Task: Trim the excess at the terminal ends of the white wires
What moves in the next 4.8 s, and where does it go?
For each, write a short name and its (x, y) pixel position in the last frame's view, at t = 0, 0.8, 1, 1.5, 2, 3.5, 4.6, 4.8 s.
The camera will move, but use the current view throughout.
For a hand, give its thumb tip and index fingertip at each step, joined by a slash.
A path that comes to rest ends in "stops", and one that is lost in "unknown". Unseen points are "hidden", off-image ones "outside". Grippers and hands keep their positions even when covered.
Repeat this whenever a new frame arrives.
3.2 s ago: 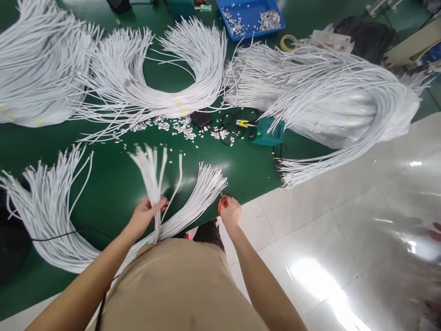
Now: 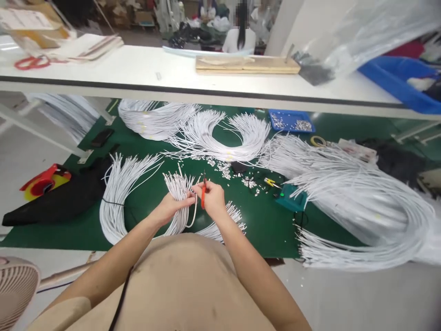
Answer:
red-handled scissors: (203, 191) (203, 208) (202, 207) (201, 207) (202, 207) (208, 200) (215, 192) (203, 193)
right hand: (195, 187)/(195, 189) (198, 205)/(204, 208) (198, 204)/(205, 210) (199, 204)/(206, 208) (198, 204)/(205, 206) (196, 195)/(193, 197) (213, 185)/(209, 183) (200, 185)/(197, 189)

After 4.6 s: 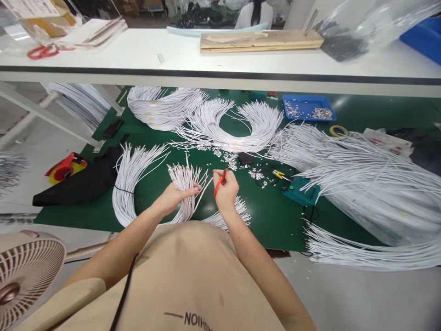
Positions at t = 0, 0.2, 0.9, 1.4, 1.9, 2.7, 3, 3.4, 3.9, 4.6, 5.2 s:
red-handled scissors: (220, 182) (207, 182) (207, 180) (208, 181) (209, 183) (204, 191) (205, 191) (205, 192) (205, 193) (213, 192) (210, 189)
right hand: (217, 174)/(214, 173) (203, 174)/(201, 178) (203, 173)/(201, 173) (194, 176)/(193, 178) (197, 179)/(198, 183) (204, 188)/(209, 191) (204, 189)/(209, 192) (203, 191)/(208, 192) (204, 192)/(209, 192) (205, 189)/(208, 193) (201, 182)/(199, 183)

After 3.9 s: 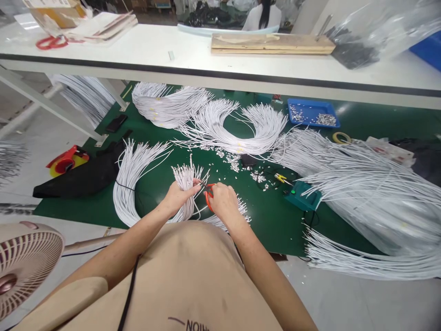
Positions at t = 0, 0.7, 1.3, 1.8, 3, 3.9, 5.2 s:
red-handled scissors: (208, 193) (216, 193) (215, 190) (222, 183) (213, 184) (207, 192) (220, 181)
right hand: (208, 192)/(212, 193) (208, 190)/(211, 194) (205, 183)/(203, 183) (214, 175)/(212, 173) (201, 179)/(201, 182) (203, 191)/(209, 194) (209, 173)/(206, 174)

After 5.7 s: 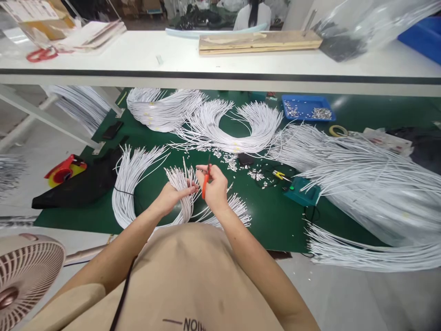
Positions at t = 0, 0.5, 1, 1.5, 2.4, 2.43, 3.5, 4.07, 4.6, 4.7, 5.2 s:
red-handled scissors: (206, 180) (197, 186) (205, 187) (201, 191) (208, 184) (207, 184) (210, 185) (201, 183) (203, 188) (202, 191) (201, 191)
left hand: (196, 189)/(196, 184) (190, 188)/(185, 184) (192, 185)/(186, 182) (193, 185)/(187, 181) (193, 187)/(189, 184) (193, 187)/(189, 183) (195, 188)/(191, 185) (194, 188)/(190, 181) stops
right hand: (202, 172)/(198, 169) (190, 180)/(190, 184) (200, 184)/(203, 187) (197, 190)/(204, 196) (196, 181)/(193, 181) (196, 181)/(193, 181) (201, 180)/(199, 183) (193, 180)/(193, 183) (198, 186)/(202, 188) (196, 189)/(202, 191) (197, 189)/(204, 192)

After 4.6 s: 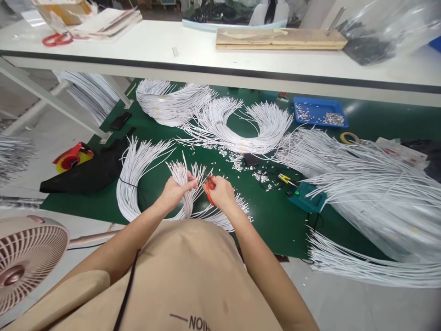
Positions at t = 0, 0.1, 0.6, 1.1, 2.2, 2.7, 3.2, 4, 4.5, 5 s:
red-handled scissors: (209, 187) (207, 189) (206, 189) (206, 189) (214, 182) (215, 182) (220, 180) (212, 184) (210, 189) (210, 191)
right hand: (204, 184)/(208, 187) (202, 187)/(207, 190) (203, 187)/(209, 191) (203, 188)/(209, 193) (204, 179)/(202, 177) (205, 173)/(202, 177) (216, 172)/(213, 169) (198, 181)/(197, 181) (210, 187)/(212, 193) (207, 191)/(213, 195)

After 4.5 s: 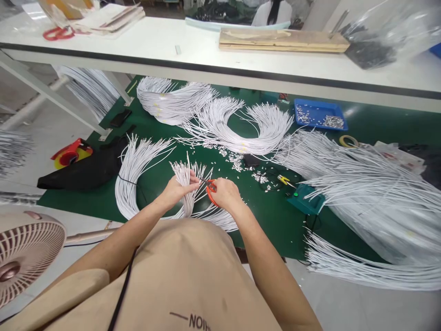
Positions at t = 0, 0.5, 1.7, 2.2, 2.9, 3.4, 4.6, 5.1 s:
red-handled scissors: (210, 188) (209, 190) (219, 181) (211, 188) (211, 183) (212, 176) (217, 180) (219, 181)
right hand: (210, 187)/(212, 193) (207, 191)/(212, 195) (210, 174)/(207, 178) (214, 186)/(216, 187) (200, 179)/(200, 179) (207, 168)/(203, 166) (208, 176)/(204, 176) (212, 176)/(209, 179)

